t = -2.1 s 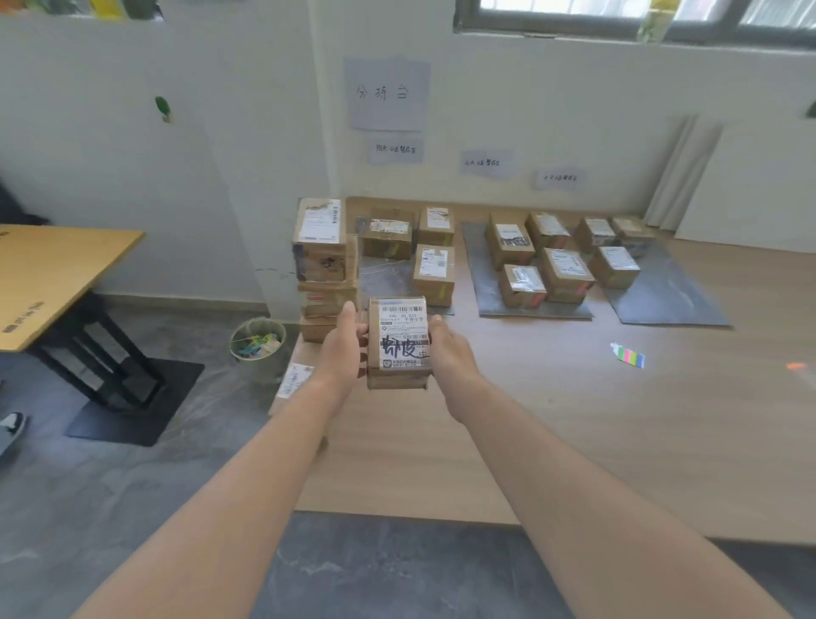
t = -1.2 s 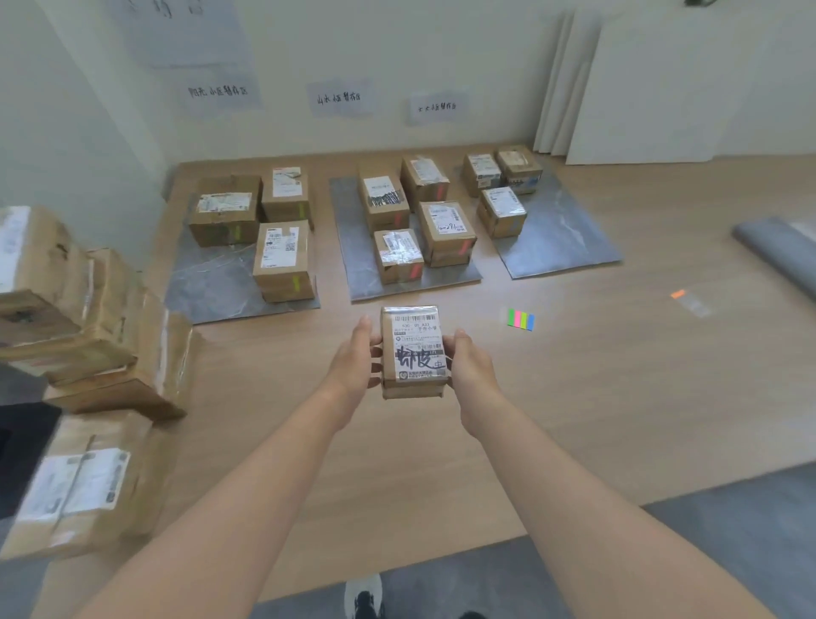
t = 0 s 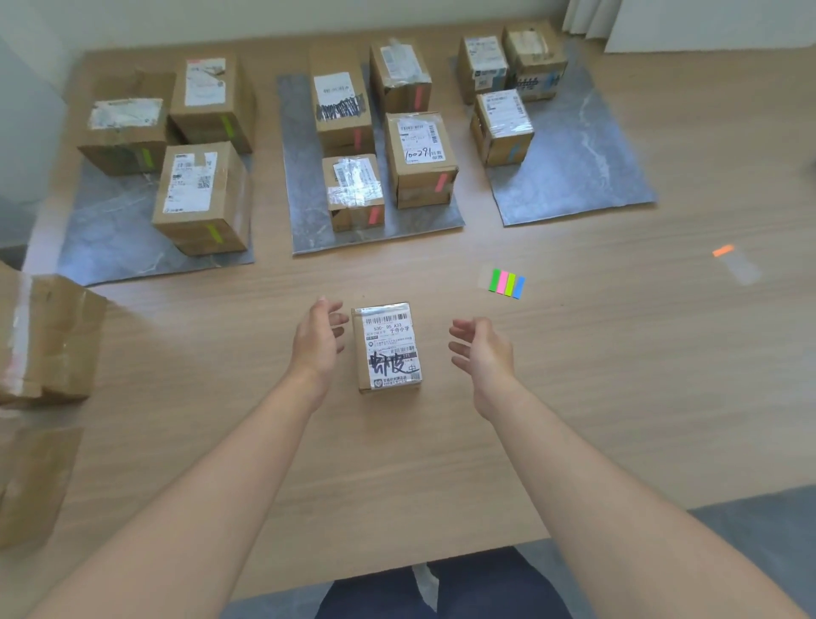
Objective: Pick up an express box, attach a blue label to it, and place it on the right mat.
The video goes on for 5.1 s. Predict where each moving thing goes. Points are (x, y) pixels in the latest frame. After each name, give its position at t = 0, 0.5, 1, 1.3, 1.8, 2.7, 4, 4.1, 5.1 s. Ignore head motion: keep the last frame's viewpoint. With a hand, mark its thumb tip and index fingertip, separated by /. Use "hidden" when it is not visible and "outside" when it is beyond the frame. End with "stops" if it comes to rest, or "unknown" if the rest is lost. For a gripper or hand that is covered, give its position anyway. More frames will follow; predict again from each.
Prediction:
blue sticky label: hidden hidden (524, 284) (521, 282) (521, 280) (544, 259) (410, 412) (410, 409) (414, 403)
left hand: (322, 299)/(345, 304) (438, 251)/(463, 260) (526, 274)/(524, 282) (516, 308)/(515, 281) (524, 319)/(517, 284) (537, 318)/(528, 291) (403, 416)/(411, 425) (404, 412)/(412, 419) (339, 391)/(355, 387)
right hand: (474, 328)/(452, 328) (538, 292)/(530, 296) (523, 294)/(522, 282) (516, 295)/(520, 288) (520, 286)/(528, 291) (557, 261)/(551, 255) (457, 403)/(408, 360) (446, 399)/(400, 358) (419, 391)/(409, 374)

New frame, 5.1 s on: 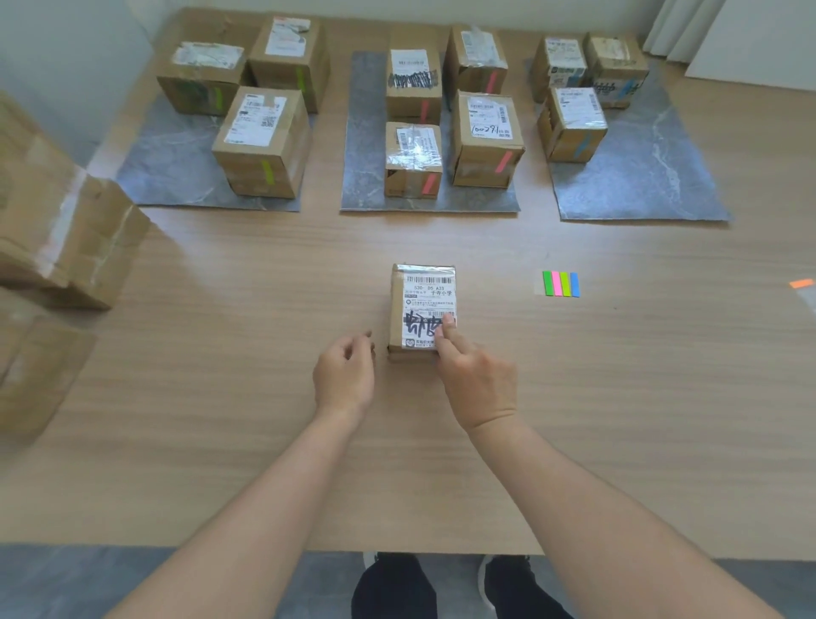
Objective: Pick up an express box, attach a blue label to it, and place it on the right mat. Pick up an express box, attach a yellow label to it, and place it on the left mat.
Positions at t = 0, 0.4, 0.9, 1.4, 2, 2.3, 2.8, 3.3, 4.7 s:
small cardboard box with black handwriting: (423, 310) (441, 319) (532, 236) (617, 203) (650, 155) (629, 152) (613, 126) stops
blue sticky label: (444, 367) (446, 366) (567, 299) (686, 235) (720, 162) (688, 156) (649, 148) stops
left hand: (367, 339)/(383, 341) (387, 310)/(418, 311) (503, 193)/(541, 214) (670, 162)/(684, 173) (705, 116)/(735, 115) (670, 109)/(686, 117) (641, 112)/(623, 121) (694, 62)/(660, 83) unknown
right hand: (448, 365)/(442, 342) (478, 328)/(453, 342) (636, 246)/(575, 266) (758, 186)/(720, 190) (759, 121)/(735, 119) (708, 122)/(692, 120) (687, 121)/(682, 124) (751, 83)/(731, 85) unknown

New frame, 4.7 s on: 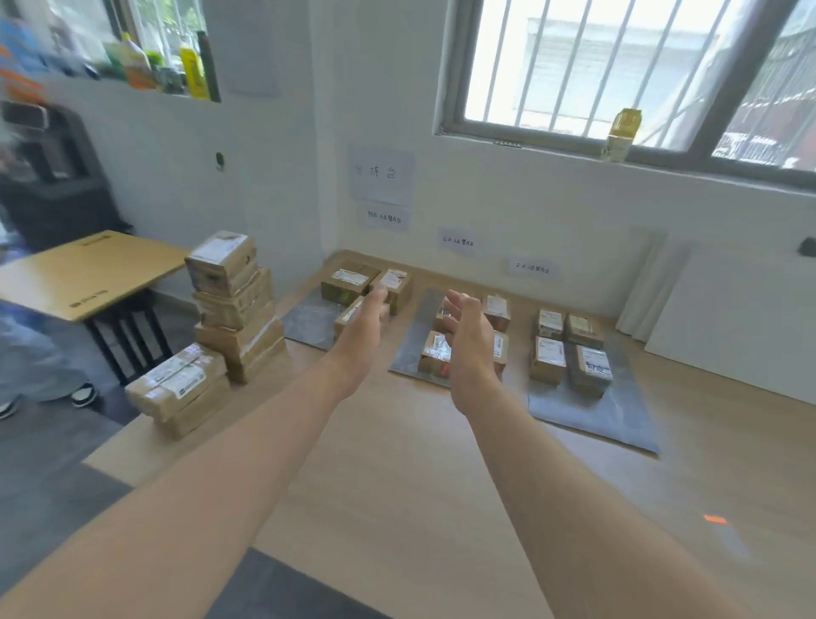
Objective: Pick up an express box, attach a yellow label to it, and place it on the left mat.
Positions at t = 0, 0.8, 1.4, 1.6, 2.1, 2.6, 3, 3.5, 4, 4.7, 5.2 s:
narrow cardboard box with clear tape: (176, 380) (176, 380) (176, 380) (181, 385) (181, 387) (259, 391) (363, 434) (401, 462) (398, 472) stops
left hand: (386, 282)/(388, 289) (161, 323)/(188, 330) (128, 344)/(151, 354) (126, 351)/(147, 359) (121, 351)/(148, 367) (207, 347)/(228, 369) (324, 392)/(345, 414) (375, 421)/(388, 439) (377, 428)/(387, 441) (469, 408)/(475, 421) (512, 455)/(510, 459)
right hand: (455, 299)/(440, 293) (240, 341)/(235, 338) (180, 368)/(161, 367) (173, 372)/(152, 370) (177, 374)/(155, 375) (265, 380)/(247, 377) (384, 429)/(364, 425) (420, 454)/(402, 453) (416, 458)/(399, 460) (510, 443)/(503, 442) (515, 465)/(515, 459)

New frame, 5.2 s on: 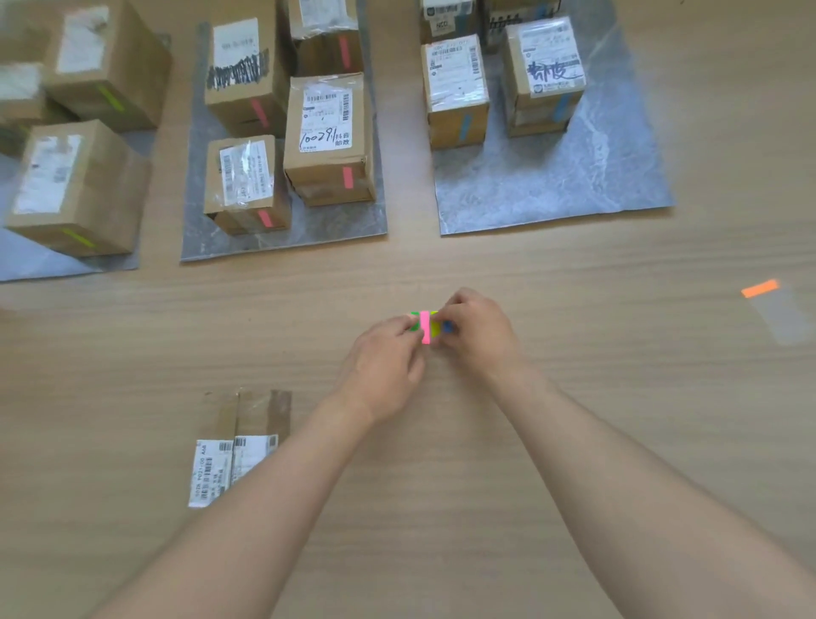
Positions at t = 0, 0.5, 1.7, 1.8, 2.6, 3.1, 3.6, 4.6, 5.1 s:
narrow cardboard box with clear tape: (237, 447) (237, 447) (237, 447) (237, 447) (237, 447) (237, 447) (241, 458) (240, 460) (176, 513)
yellow sticky label: (435, 327) (434, 329) (456, 285) (463, 277) (225, 497) (181, 604) (240, 570) (248, 533) (171, 614)
left hand: (416, 355)/(424, 342) (418, 371)/(421, 347) (429, 381)/(433, 335) (432, 379)/(432, 338) (215, 480)/(224, 475) (188, 591)/(183, 595) (234, 561)/(241, 558) (158, 528)/(183, 499) (54, 586)/(96, 587)
right hand: (437, 342)/(436, 327) (440, 321)/(438, 321) (465, 279)/(459, 278) (472, 274)/(473, 275) (243, 488)/(231, 481) (266, 577)/(218, 532) (253, 562)/(241, 518) (260, 534)/(245, 514) (210, 549)/(197, 546)

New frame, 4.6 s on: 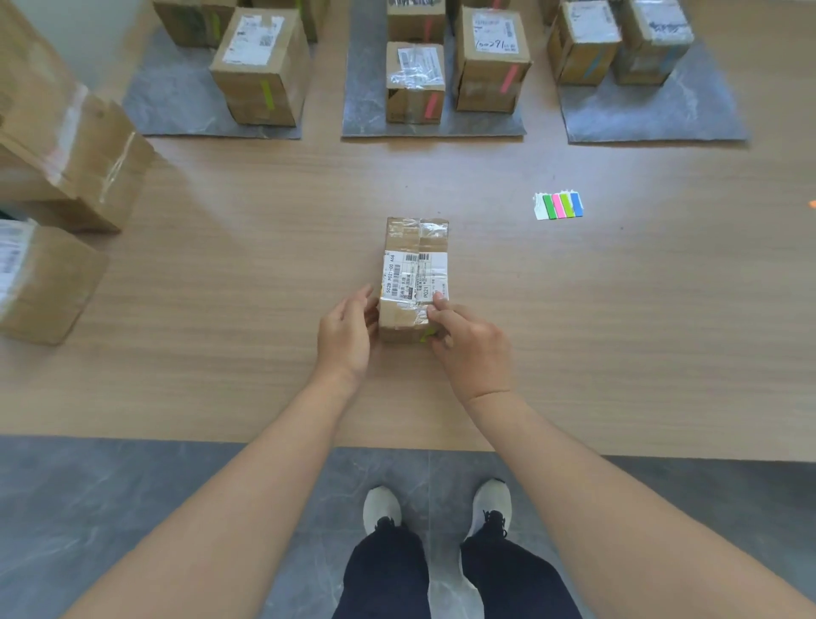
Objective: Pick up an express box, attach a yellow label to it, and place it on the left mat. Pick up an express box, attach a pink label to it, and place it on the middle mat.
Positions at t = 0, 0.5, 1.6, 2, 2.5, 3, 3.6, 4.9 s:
narrow cardboard box with clear tape: (414, 278) (419, 257) outside outside outside outside stops
yellow sticky label: (426, 333) (433, 316) (425, 49) outside outside outside outside hidden
left hand: (364, 302)/(377, 290) (360, 259)/(399, 261) outside outside outside outside outside unknown
right hand: (432, 339)/(430, 311) (464, 272)/(443, 278) outside outside outside outside outside unknown

